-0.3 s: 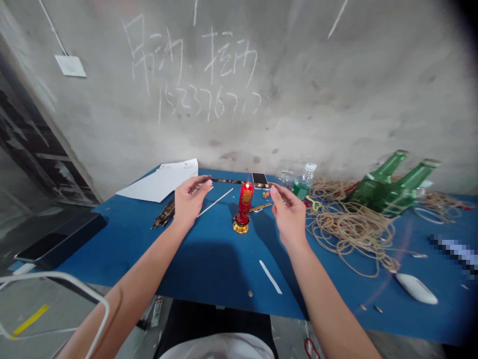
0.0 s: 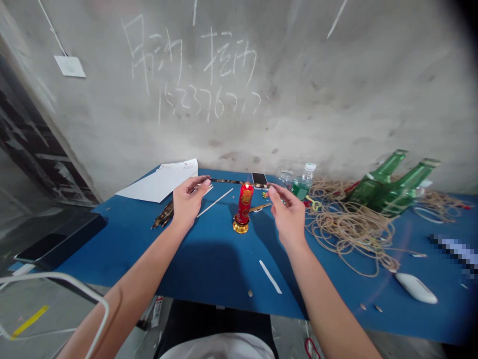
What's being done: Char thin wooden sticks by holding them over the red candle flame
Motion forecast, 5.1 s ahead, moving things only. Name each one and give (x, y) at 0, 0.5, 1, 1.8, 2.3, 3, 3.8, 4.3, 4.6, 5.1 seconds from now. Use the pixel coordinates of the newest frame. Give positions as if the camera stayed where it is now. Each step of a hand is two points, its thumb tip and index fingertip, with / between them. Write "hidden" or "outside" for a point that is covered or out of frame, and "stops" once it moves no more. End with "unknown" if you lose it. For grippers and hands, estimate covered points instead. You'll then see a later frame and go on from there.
charred wooden stick: (237, 182) (236, 182) (235, 182) (235, 182) (234, 181) (232, 181) (229, 181) stops
left hand: (211, 182)/(209, 178) (210, 181)/(209, 177) (209, 181)/(207, 178) (208, 181)/(206, 178) (206, 180)/(204, 177) (206, 180)/(203, 177) (203, 178)/(201, 176) stops
right hand: (272, 189)/(268, 185) (272, 189)/(270, 187) (276, 189)/(269, 185) (274, 189)/(267, 184) (273, 189)/(266, 184) (268, 192)/(263, 184) (264, 195)/(260, 183) stops

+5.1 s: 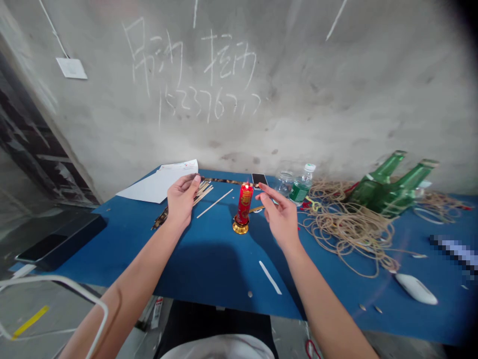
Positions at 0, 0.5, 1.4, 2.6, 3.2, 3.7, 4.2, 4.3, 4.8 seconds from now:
right hand: (264, 195)/(259, 186) (264, 195)/(260, 187) (270, 191)/(262, 185) (271, 190)/(262, 185) (271, 191)/(262, 185) (278, 189)/(271, 184) stops

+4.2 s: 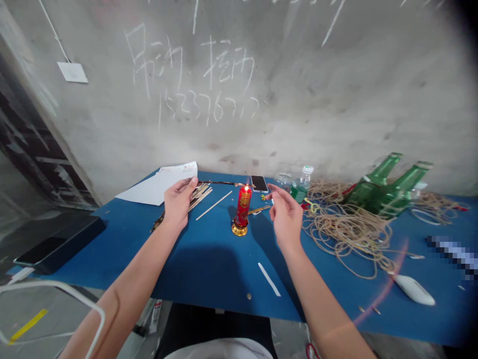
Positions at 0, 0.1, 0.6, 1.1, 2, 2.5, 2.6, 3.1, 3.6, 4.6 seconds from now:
charred wooden stick: (219, 182) (220, 182) (226, 184) (230, 185) (227, 184) (229, 185) (230, 185) (230, 186) (205, 172) (166, 203)
left hand: (198, 178)/(197, 181) (199, 179)/(197, 180) (201, 180)/(199, 180) (202, 180)/(200, 180) (200, 180)/(199, 178) (203, 180)/(201, 180) (203, 180)/(201, 182) (202, 181)/(201, 184) (181, 173)/(180, 177) (152, 204)/(146, 208)

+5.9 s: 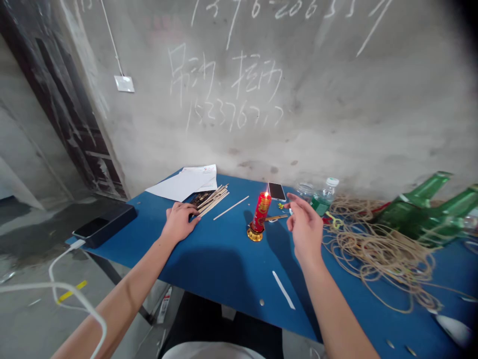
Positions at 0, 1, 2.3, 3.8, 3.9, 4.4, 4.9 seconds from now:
pale wooden stick: (211, 204) (206, 187) (306, 160) (315, 193) (315, 194) (311, 194) (291, 182)
left hand: (200, 216)/(199, 216) (172, 196)/(177, 202) (221, 184)/(227, 188) (233, 206)/(228, 210) (233, 207)/(228, 211) (233, 207)/(229, 210) (231, 202)/(230, 210)
right hand: (292, 202)/(287, 197) (297, 202)/(293, 196) (332, 183)/(318, 188) (300, 206)/(306, 219) (299, 206)/(306, 219) (299, 205)/(304, 216) (312, 197)/(312, 208)

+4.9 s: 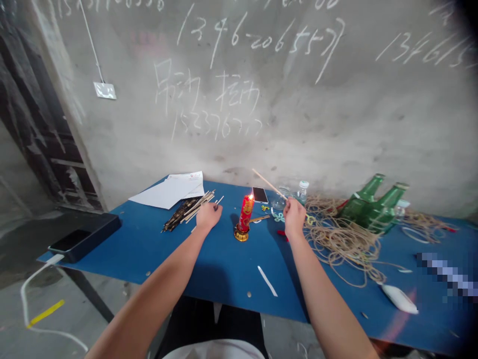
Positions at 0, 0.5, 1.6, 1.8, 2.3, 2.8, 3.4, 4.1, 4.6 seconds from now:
pale wooden stick: (270, 185) (276, 189) (275, 200) stops
right hand: (288, 197)/(289, 207) (299, 198)/(298, 209) (299, 202)/(302, 211) stops

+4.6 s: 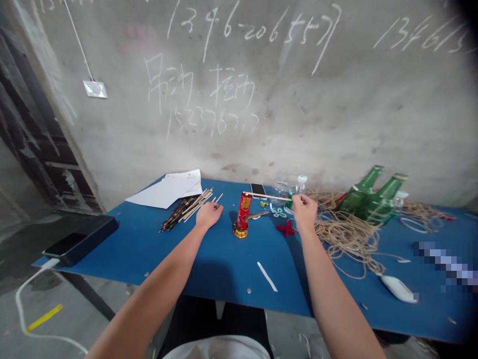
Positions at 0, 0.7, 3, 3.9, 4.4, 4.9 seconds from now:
pale wooden stick: (270, 196) (269, 197) (260, 196) (264, 196) (261, 196) (260, 196)
right hand: (294, 198)/(298, 206) (293, 198)/(296, 206) (285, 195)/(288, 207) stops

